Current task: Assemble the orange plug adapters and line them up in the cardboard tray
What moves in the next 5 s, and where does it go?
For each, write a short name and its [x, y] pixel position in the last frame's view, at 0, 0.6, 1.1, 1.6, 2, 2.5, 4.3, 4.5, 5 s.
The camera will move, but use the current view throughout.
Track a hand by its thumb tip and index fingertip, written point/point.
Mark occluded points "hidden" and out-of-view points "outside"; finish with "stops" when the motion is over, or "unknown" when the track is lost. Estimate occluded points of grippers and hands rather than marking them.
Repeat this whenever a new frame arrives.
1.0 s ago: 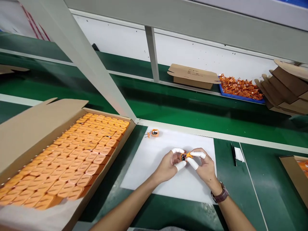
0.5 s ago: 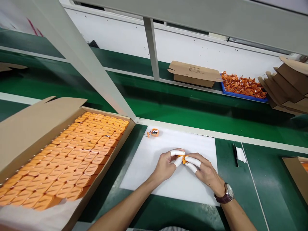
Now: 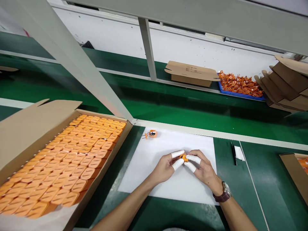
orange plug adapter: [184, 158] [184, 157] [186, 159] [184, 159] [184, 159] [154, 156] hidden hidden hidden
orange plug adapter: [152, 134] [152, 134] [152, 134] [152, 134] [152, 134] [152, 134] [165, 141] [188, 162] [189, 153]
left hand: [184, 162]/[187, 152] [186, 163]/[187, 155] [186, 161]/[188, 156] [181, 159]/[186, 154] [183, 166]/[181, 152] [153, 165]/[153, 149] [169, 145]/[171, 141] [188, 167]/[198, 161] [186, 158]/[184, 143]
right hand: [188, 164]/[185, 156] [186, 162]/[185, 153] [189, 163]/[185, 150] [191, 156]/[186, 151] [191, 156]/[186, 150] [191, 159]/[188, 154] [190, 159]/[185, 154] [194, 159]/[187, 151] [191, 161]/[189, 149]

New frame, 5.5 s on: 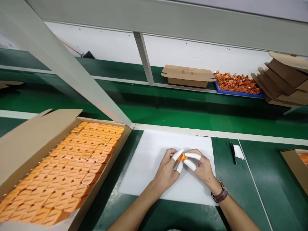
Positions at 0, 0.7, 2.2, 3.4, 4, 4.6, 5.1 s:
orange plug adapter: [181, 157] [180, 157] [183, 160] [177, 156] [176, 157] outside [48, 226]
left hand: [179, 163]/[184, 150] [180, 157]/[181, 152] [183, 163]/[186, 159] [169, 154]/[173, 149] [176, 160]/[175, 152] [1, 226]/outside [55, 230]/[55, 221]
right hand: [186, 161]/[185, 156] [187, 165]/[182, 160] [185, 165]/[181, 155] [191, 158]/[185, 151] [190, 157]/[184, 152] [191, 159]/[188, 153] [192, 157]/[190, 151]

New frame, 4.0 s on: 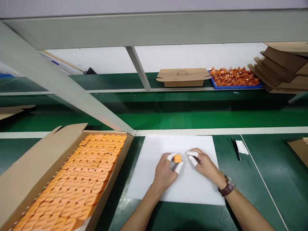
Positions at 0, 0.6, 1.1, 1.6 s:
orange plug adapter: [178, 158] outside outside outside
left hand: [179, 162]/[176, 154] outside/[2, 226] outside/[71, 229] outside/[49, 229]
right hand: [192, 158]/[185, 153] [193, 159]/[190, 154] [194, 157]/[192, 151] unknown

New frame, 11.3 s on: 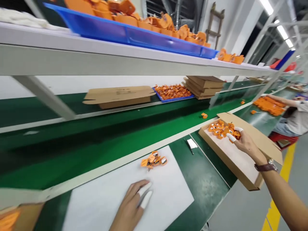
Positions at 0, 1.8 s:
left hand: [139, 199]/[149, 188] [145, 192]/[145, 198]

